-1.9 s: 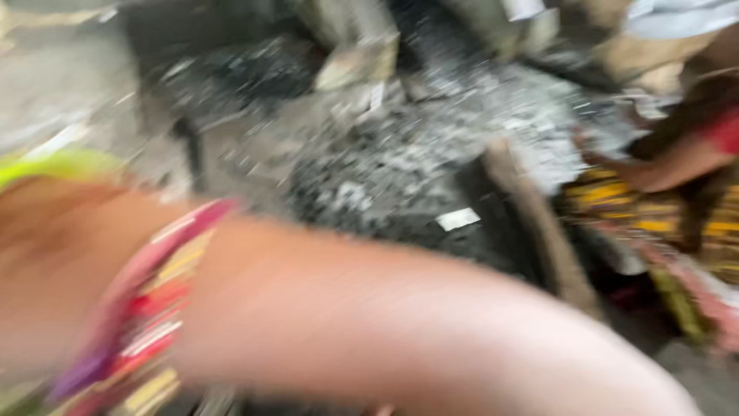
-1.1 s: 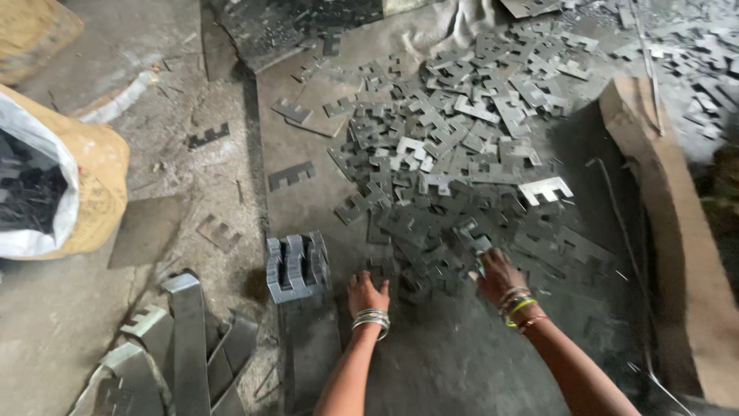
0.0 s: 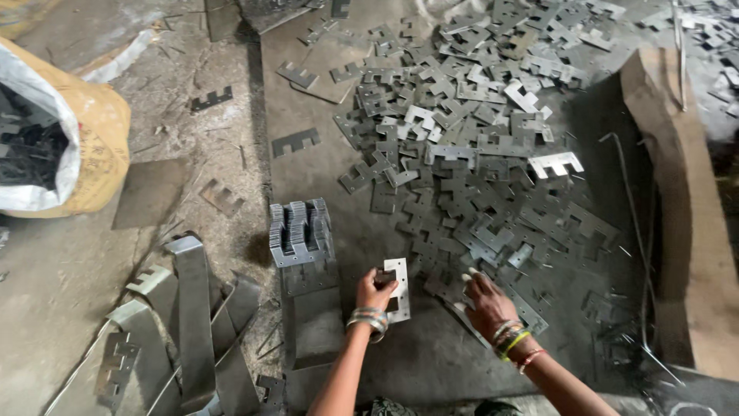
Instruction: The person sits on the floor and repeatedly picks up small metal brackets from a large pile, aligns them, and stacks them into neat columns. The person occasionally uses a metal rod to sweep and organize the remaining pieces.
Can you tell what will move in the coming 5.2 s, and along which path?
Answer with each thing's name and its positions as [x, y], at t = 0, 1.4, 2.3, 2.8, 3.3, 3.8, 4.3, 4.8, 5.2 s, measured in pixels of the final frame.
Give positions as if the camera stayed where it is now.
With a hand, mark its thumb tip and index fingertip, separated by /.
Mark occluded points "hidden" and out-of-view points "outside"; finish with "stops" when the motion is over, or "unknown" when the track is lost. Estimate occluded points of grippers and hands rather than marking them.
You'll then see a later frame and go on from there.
bunch of E-shaped metal brackets: [395, 289] [428, 318] [415, 341] [417, 328] [411, 334] [399, 341] [403, 335] [418, 333] [421, 336]
left hand: [399, 282]/[390, 276] [427, 303]/[417, 277] [411, 316]/[417, 309] [415, 317]/[420, 313] [396, 312]/[415, 319] [387, 333]/[395, 329] [394, 324]/[399, 319] [392, 308]/[424, 313] [403, 312]/[434, 325]
right hand: [465, 305]/[464, 277] [447, 348]/[445, 328] [483, 290]/[473, 266] [477, 334]/[476, 303] [466, 319]/[457, 302] [441, 291]/[440, 268] [474, 288]/[476, 269] [506, 306]/[517, 285] [493, 324]/[494, 307]

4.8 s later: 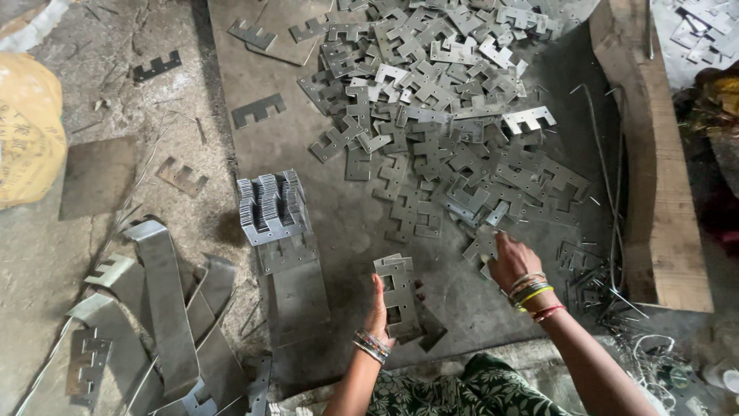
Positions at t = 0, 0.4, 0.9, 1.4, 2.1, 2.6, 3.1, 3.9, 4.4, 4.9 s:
bunch of E-shaped metal brackets: [400, 298] [403, 300] [399, 315] [416, 311] [396, 301] [395, 305] [406, 307] [406, 310] [406, 310] [398, 307]
left hand: [372, 276]/[405, 278] [384, 279]/[415, 289] [380, 294]/[399, 295] [391, 281]/[425, 297] [358, 280]/[402, 281] [374, 288]/[399, 288] [387, 289]/[403, 290] [380, 286]/[411, 293] stops
right hand: [483, 264]/[493, 243] [472, 283]/[472, 266] [475, 217]/[478, 191] [456, 255]/[452, 234] [427, 246]/[439, 224] [440, 239]/[440, 215] [494, 225]/[492, 204] [459, 273]/[454, 257] [453, 265]/[453, 248] [460, 289]/[460, 271]

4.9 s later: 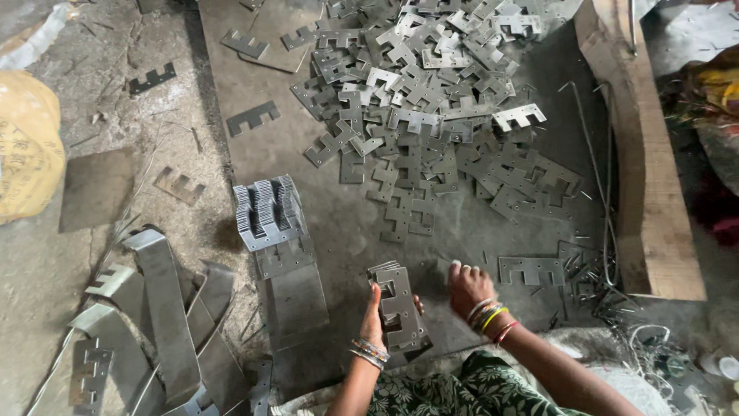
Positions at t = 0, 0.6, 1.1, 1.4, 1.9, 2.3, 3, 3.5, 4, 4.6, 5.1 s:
bunch of E-shaped metal brackets: [396, 307] [404, 308] [412, 308] [409, 304] [430, 294] [428, 296] [433, 292] [307, 304] hidden hidden hidden
flat metal strip with bent end: [293, 298] [293, 298] [293, 298] [293, 298] [293, 298] [293, 298] [293, 298] [293, 298] [293, 298] [293, 298] [307, 292]
single E-shaped metal bracket: [531, 270] [528, 272] [466, 276] hidden hidden hidden hidden hidden hidden hidden hidden
left hand: [372, 286]/[408, 293] [381, 283]/[414, 291] [400, 300]/[415, 292] [424, 308]/[421, 298] [417, 292]/[407, 287] [396, 276]/[410, 265] [299, 273]/[291, 249] [288, 239]/[289, 233] [233, 224]/[228, 218] [264, 241]/[266, 242] [347, 360]/[342, 350]
right hand: [458, 288]/[457, 270] [546, 282]/[534, 254] [481, 287]/[476, 265] [499, 287]/[500, 247] [440, 311]/[443, 285] [433, 310]/[442, 274] [455, 302]/[445, 276] [334, 301]/[316, 290] [292, 257]/[270, 216] [298, 259]/[295, 204] [297, 242]/[272, 217]

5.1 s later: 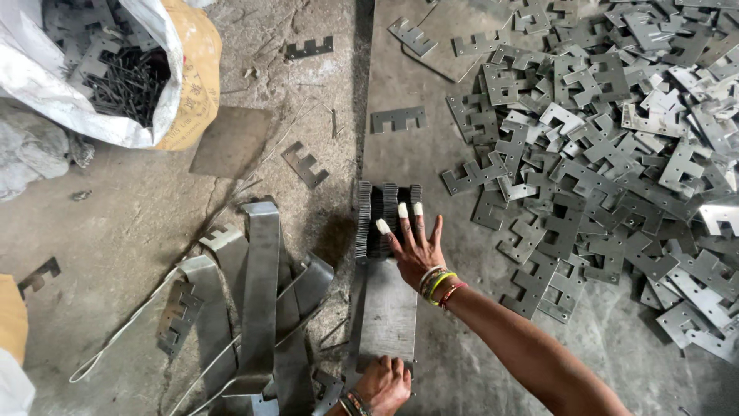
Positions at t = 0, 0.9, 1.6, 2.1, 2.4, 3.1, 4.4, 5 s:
bunch of E-shaped metal brackets: hidden hidden hidden hidden hidden [534, 335] [499, 346] [522, 363]
left hand: [399, 390]/[397, 376] [345, 215]/[344, 214] [516, 269]/[494, 252] [505, 267]/[494, 240] [496, 285]/[474, 247] [532, 326]/[524, 318] [514, 348]/[491, 317] [538, 350]/[533, 329]
right hand: [397, 256]/[383, 223] [399, 261]/[416, 214] [670, 284]/[697, 255] [606, 346]/[621, 322] [589, 333]/[606, 310] [566, 339]/[562, 324] [598, 355]/[608, 326] [613, 379]/[611, 355]

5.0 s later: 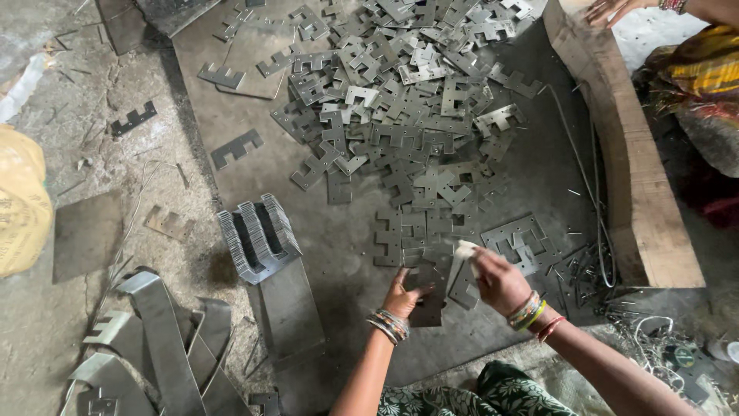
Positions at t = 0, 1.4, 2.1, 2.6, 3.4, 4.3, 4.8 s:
bunch of E-shaped metal brackets: [425, 298] [414, 269] [423, 275] [432, 278] [419, 284] [412, 295] [395, 295]
left hand: [430, 282]/[423, 268] [421, 267]/[408, 244] [401, 260]/[429, 262] [419, 262]/[428, 259] [391, 266]/[426, 271] [376, 273]/[411, 278] [364, 277]/[403, 281]
right hand: [474, 273]/[462, 256] [484, 235]/[484, 220] [521, 235]/[499, 215] [508, 244]/[496, 236] [489, 272]/[473, 262] [464, 253]/[454, 240] [463, 214]/[457, 186]

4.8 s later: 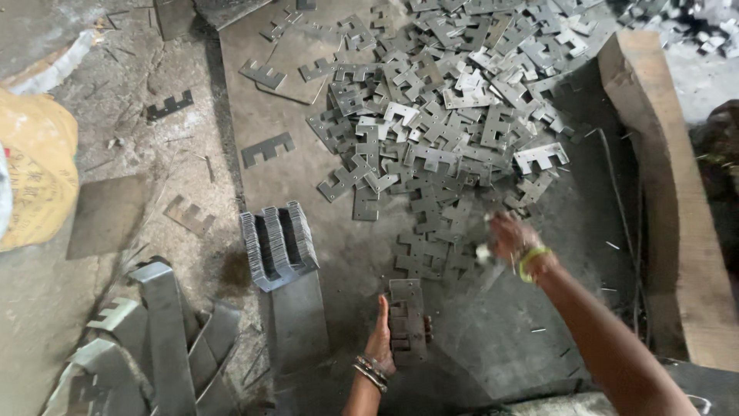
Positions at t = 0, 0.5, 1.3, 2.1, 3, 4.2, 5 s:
bunch of E-shaped metal brackets: [408, 320] [420, 325] [421, 321] [425, 309] [420, 318] [406, 316] [435, 309]
left hand: [379, 297]/[418, 307] [395, 302]/[426, 307] [391, 295]/[429, 301] [406, 292]/[433, 293] [430, 315]/[421, 302] [402, 319]/[415, 314] [418, 296]/[448, 307]
right hand: [488, 246]/[485, 216] [498, 276]/[499, 258] [504, 264]/[491, 246] [436, 350]/[429, 341] [502, 314]/[499, 300] [473, 276]/[454, 269] [521, 257]/[505, 239]

